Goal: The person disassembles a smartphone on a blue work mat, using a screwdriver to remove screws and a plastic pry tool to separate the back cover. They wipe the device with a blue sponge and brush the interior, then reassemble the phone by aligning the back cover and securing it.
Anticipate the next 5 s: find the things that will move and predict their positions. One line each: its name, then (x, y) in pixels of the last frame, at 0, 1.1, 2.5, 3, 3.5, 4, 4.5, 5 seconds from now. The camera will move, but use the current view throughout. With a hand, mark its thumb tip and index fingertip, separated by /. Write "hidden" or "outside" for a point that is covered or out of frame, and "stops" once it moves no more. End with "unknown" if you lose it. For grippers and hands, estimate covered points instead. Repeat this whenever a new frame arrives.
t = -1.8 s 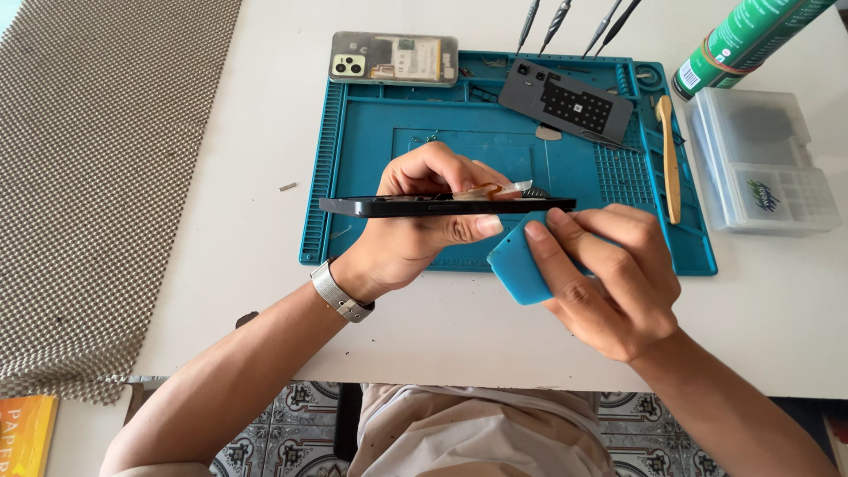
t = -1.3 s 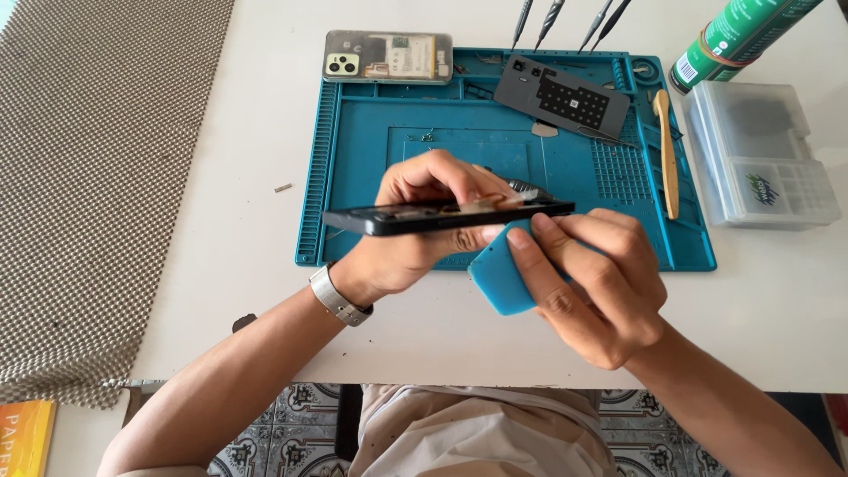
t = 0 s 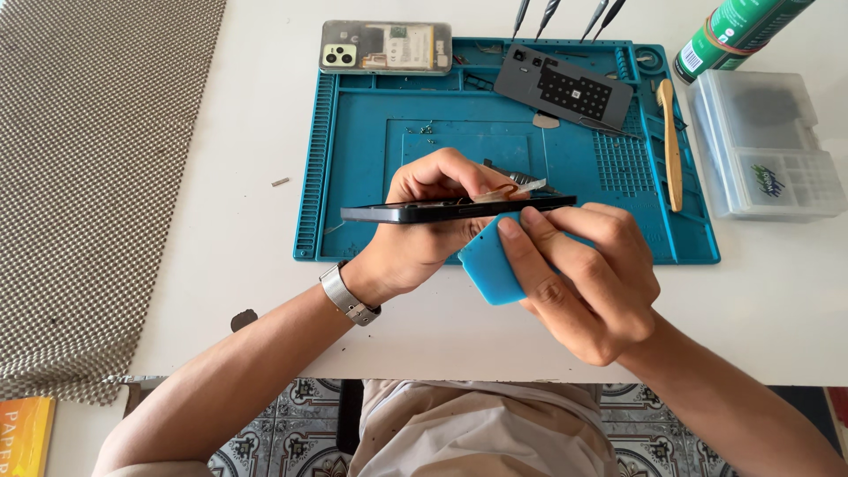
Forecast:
black smartphone body with exposed battery: (457, 209) (458, 210) (469, 212) (472, 183) (440, 169) (447, 155) (452, 146) (464, 157)
black phone midframe: (457, 209) (458, 210) (469, 212) (463, 191) (457, 171) (452, 152) (453, 146) (465, 157)
blue plastic pry tool: (500, 260) (494, 261) (510, 271) (602, 127) (567, 180) stops
left hand: (496, 221)/(478, 200) (498, 222)/(479, 200) (515, 229)/(500, 207) (506, 206)/(496, 182) (456, 141)/(458, 142) (424, 116)/(418, 119) (434, 121)/(442, 96) (445, 131)/(462, 105)
right hand: (497, 257)/(505, 223) (486, 264)/(498, 229) (506, 249)/(520, 226) (591, 125)/(614, 80) (534, 165)/(538, 148) (475, 227)/(495, 221) (480, 230)/(491, 178) (494, 229)/(499, 160)

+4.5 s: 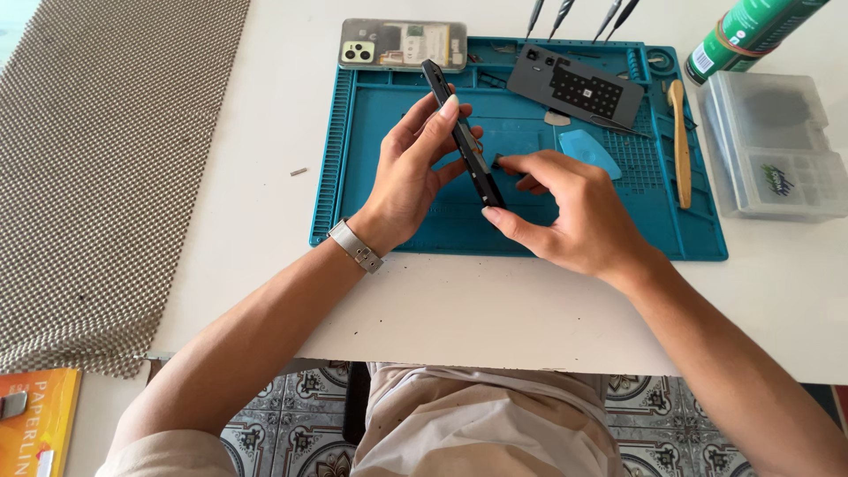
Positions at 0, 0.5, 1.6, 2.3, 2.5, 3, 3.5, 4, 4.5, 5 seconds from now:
black smartphone body with exposed battery: (465, 135) (477, 146) (480, 150) (478, 140) (484, 141) (503, 174) (530, 233) stops
black phone midframe: (466, 135) (478, 146) (482, 150) (489, 162) (491, 165) (497, 174) (526, 233) stops
left hand: (449, 110)/(456, 89) (460, 119)/(476, 96) (480, 162)/(464, 99) (435, 104)/(446, 107) (427, 98)/(441, 107) (496, 177)/(465, 80) (532, 230)/(532, 135) (533, 223)/(534, 142) (533, 221)/(536, 141) (537, 229)/(541, 144)
right hand: (491, 217)/(503, 167) (504, 216)/(510, 150) (521, 214)/(516, 151) (528, 157)/(513, 150) (536, 152)/(511, 156) (545, 156)/(537, 101) (556, 157)/(529, 127) (555, 158)/(527, 136) (555, 154)/(527, 136) (564, 144)/(535, 142)

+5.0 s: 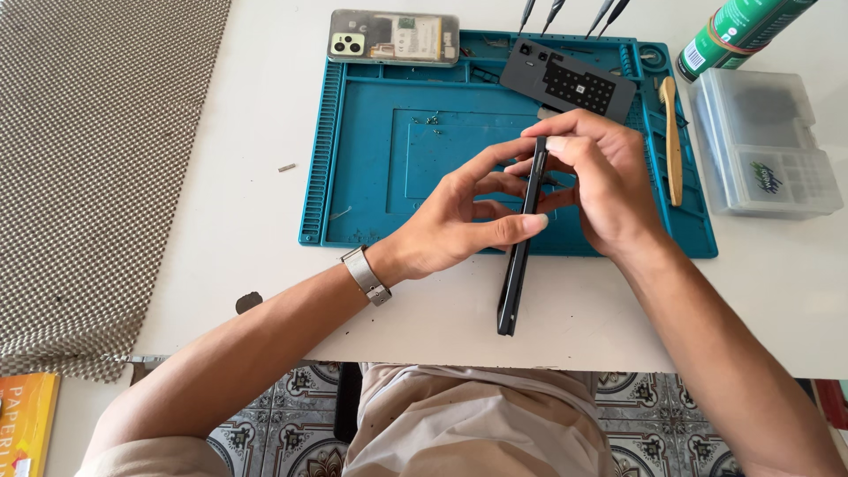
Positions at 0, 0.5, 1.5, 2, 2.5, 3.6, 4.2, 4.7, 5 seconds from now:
black smartphone body with exposed battery: (525, 236) (530, 238) (530, 209) (530, 216) (526, 224) (471, 156) (454, 206) (462, 208) (468, 209)
black phone midframe: (521, 236) (526, 238) (514, 207) (518, 212) (511, 221) (471, 154) (454, 206) (462, 208) (468, 209)
dark precision screwdriver: (526, 172) (526, 172) (526, 172) (526, 172) (526, 172) (526, 172) (543, 175) (580, 108) (588, 105)
left hand: (533, 228)/(537, 141) (538, 225)/(538, 143) (518, 182)/(509, 120) (529, 200)/(510, 120) (530, 213)/(498, 134) (457, 126)/(471, 132) (480, 240)/(465, 166) (484, 245)/(474, 177) (485, 248)/(480, 180)
right hand: (560, 141)/(530, 139) (568, 137)/(539, 143) (537, 136)/(518, 107) (549, 143)/(517, 128) (538, 147)/(506, 134) (593, 102)/(584, 116) (531, 184)/(527, 163) (571, 127)/(597, 91) (579, 119)/(612, 65)

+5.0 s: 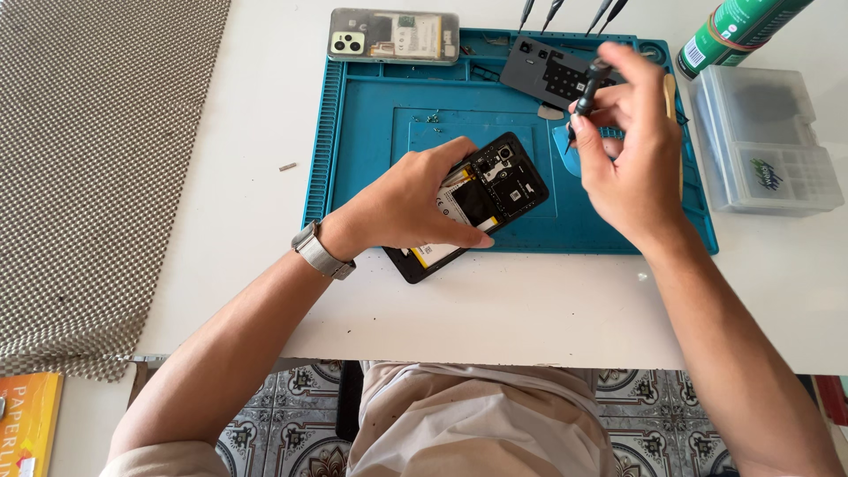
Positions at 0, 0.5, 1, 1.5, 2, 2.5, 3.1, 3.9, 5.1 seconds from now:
black smartphone body with exposed battery: (466, 207) (471, 210) (474, 212) (488, 207) (488, 210) (486, 209) (488, 212) (495, 220) (461, 208)
black phone midframe: (466, 207) (471, 210) (474, 212) (488, 208) (488, 210) (486, 209) (488, 212) (495, 220) (461, 208)
dark precision screwdriver: (586, 101) (562, 164) (553, 166) hidden hidden hidden hidden hidden hidden
left hand: (484, 246)/(479, 177) (493, 217)/(487, 181) (489, 210)/(492, 175) (500, 215)/(507, 178) (493, 217)/(516, 176) (480, 217)/(513, 189) (487, 219)/(517, 193) (493, 229)/(519, 199) (478, 151)/(469, 159)
right hand: (577, 115)/(610, 62) (554, 169)/(548, 122) (548, 179)/(536, 134) (569, 158)/(553, 159) (572, 155)/(547, 155) (550, 162)/(504, 140) (550, 159)/(530, 150) (555, 156)/(548, 157) (502, 239)/(500, 139)

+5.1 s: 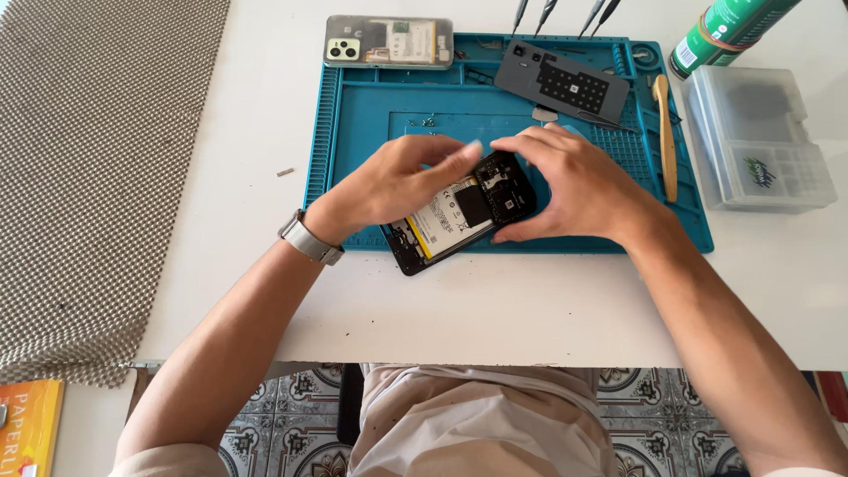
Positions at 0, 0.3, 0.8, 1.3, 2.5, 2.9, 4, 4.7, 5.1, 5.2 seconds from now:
black phone midframe: (458, 212) (471, 202) (475, 197) (469, 150) (468, 134) (467, 134) (469, 136) (458, 133) (459, 129) (458, 117)
left hand: (473, 156)/(465, 163) (461, 261)/(470, 138) (459, 246)/(473, 140) (463, 190)/(458, 123) (446, 153)/(443, 127) (447, 154)/(440, 126) (447, 158)/(439, 128) (441, 143)/(446, 126) (439, 130)/(460, 109) (426, 115)/(457, 111)
right hand: (500, 242)/(496, 143) (510, 235)/(510, 147) (509, 233)/(512, 147) (534, 141)/(538, 120) (487, 185)/(486, 178) (487, 187)/(486, 179) (497, 184)/(491, 181) (508, 159)/(511, 156) (535, 141)/(540, 136) (534, 143)/(540, 142)

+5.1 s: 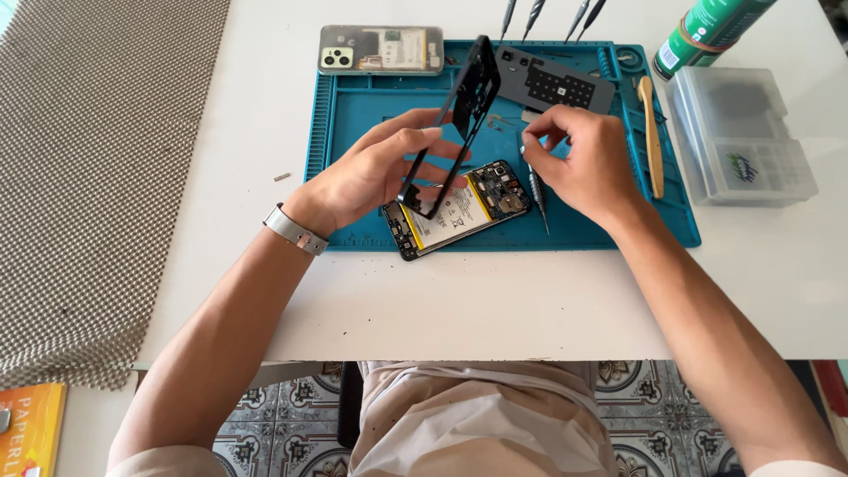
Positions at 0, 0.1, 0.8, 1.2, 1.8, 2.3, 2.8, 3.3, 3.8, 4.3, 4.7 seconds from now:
black phone midframe: (449, 129) (448, 117) (404, 96) (438, 93) (412, 97) (416, 107) (426, 115) (415, 122) (454, 148) (469, 153) (479, 154)
wooden toothbrush: (652, 136) (652, 136) (652, 136) (652, 136) (652, 136) (652, 136) (652, 136) (652, 136) (659, 148) (613, 110) (594, 122)
left hand: (429, 130)/(451, 110) (416, 115)/(448, 112) (401, 98)/(428, 102) (456, 156)/(428, 95) (442, 166)/(397, 71) (438, 170)/(401, 77) (400, 109)/(446, 127) (445, 165)/(416, 83) (468, 210)/(463, 109) (465, 226)/(398, 60) (467, 216)/(396, 60)
right hand: (525, 140)/(530, 134) (524, 142)/(530, 140) (509, 146)/(506, 141) (502, 183)/(504, 175) (492, 247)/(478, 157) (491, 239)/(490, 157) (504, 178)/(513, 174) (570, 111)/(571, 115) (634, 138)/(658, 138) (577, 115)/(573, 115) (559, 137)/(559, 178)

